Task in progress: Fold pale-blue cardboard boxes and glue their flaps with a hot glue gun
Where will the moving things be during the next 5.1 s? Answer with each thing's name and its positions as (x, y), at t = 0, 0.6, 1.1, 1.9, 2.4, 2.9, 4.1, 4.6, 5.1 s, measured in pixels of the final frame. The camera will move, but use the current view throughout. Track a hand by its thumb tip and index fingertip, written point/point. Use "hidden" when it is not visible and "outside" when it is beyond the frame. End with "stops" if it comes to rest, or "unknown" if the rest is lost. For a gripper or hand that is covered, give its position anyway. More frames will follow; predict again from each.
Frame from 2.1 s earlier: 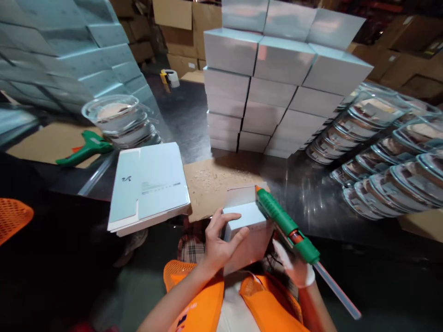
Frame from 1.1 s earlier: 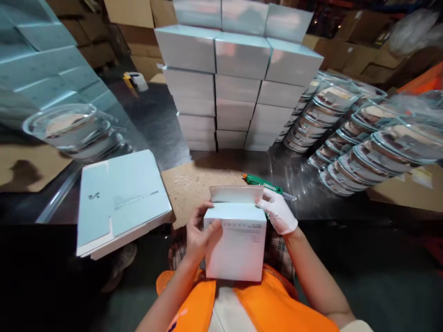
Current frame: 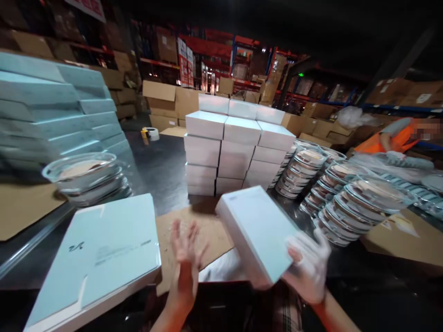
green hot glue gun: (251, 233) (251, 233) (251, 233) (251, 233) (251, 233) (251, 233) hidden (253, 268) (253, 237)
pale-blue cardboard box: (258, 232) (275, 119) stops
pale-blue cardboard box: (102, 254) (102, 254) (92, 239) outside (227, 277) (230, 292) (221, 279) (219, 280) (212, 291)
right hand: (271, 268)/(271, 271) (280, 126)/(284, 111) (262, 234)/(260, 223) unknown

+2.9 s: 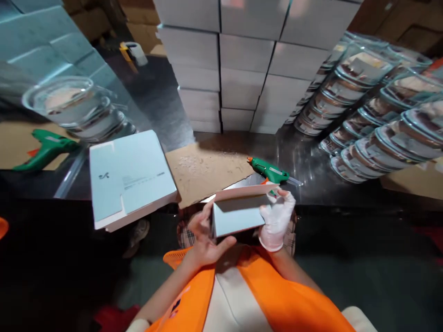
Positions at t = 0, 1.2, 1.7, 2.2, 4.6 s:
green hot glue gun: (269, 170) hidden (264, 198) (267, 173) (275, 172)
pale-blue cardboard box: (242, 212) (233, 203) (231, 203) (224, 211) (300, 214)
left hand: (232, 238)/(223, 217) (230, 203)/(226, 194) (227, 206)/(223, 198) (214, 203)/(209, 196) (278, 221)/(282, 189)

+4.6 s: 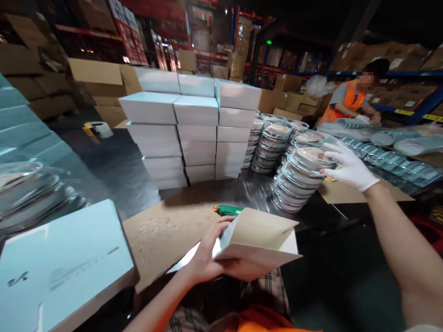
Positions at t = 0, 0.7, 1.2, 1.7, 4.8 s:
pale-blue cardboard box: (258, 244) (279, 192) (211, 238) (198, 235) (206, 271)
round lidded glass container: (313, 160) (364, 145) (252, 210) (201, 239) hidden
left hand: (241, 259)/(238, 225) (269, 214)/(256, 183) (219, 271)/(201, 216) unknown
right hand: (315, 169)/(317, 157) (375, 148)/(354, 148) (250, 200)/(240, 189) (229, 238)/(227, 205) (215, 224)/(213, 221)

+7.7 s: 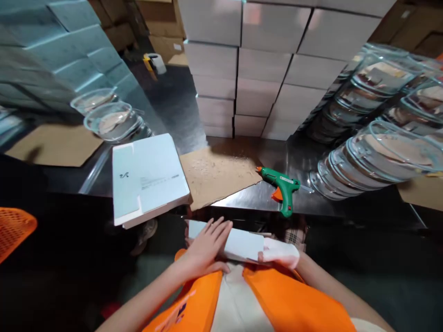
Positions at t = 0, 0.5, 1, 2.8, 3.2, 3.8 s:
green hot glue gun: (280, 183) (280, 183) (280, 183) (269, 222) (291, 200) (282, 178)
pale-blue cardboard box: (234, 243) (251, 217) (254, 222) (249, 205) (240, 208) (236, 209)
right hand: (262, 254)/(245, 255) (271, 226)/(289, 193) (277, 213)/(293, 201) (260, 226)/(262, 229) (279, 213)/(280, 212) (282, 182)/(287, 194)

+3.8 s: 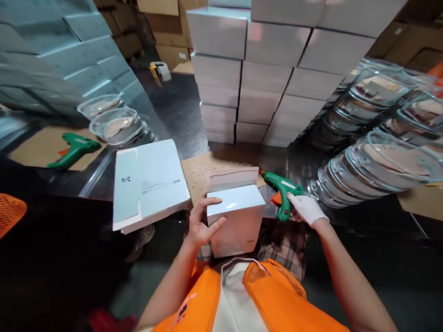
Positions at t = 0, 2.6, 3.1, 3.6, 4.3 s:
pale-blue cardboard box: (235, 218) (365, 206) (263, 202) (255, 202) (246, 203)
round lidded glass container: (401, 159) (438, 150) (349, 208) hidden hidden
left hand: (223, 217)/(218, 204) (347, 217)/(343, 181) (272, 228)/(265, 185) unknown
right hand: (282, 190)/(287, 202) outside/(441, 160) (393, 197)/(358, 181) (295, 202)/(291, 177) (284, 193)/(286, 198)

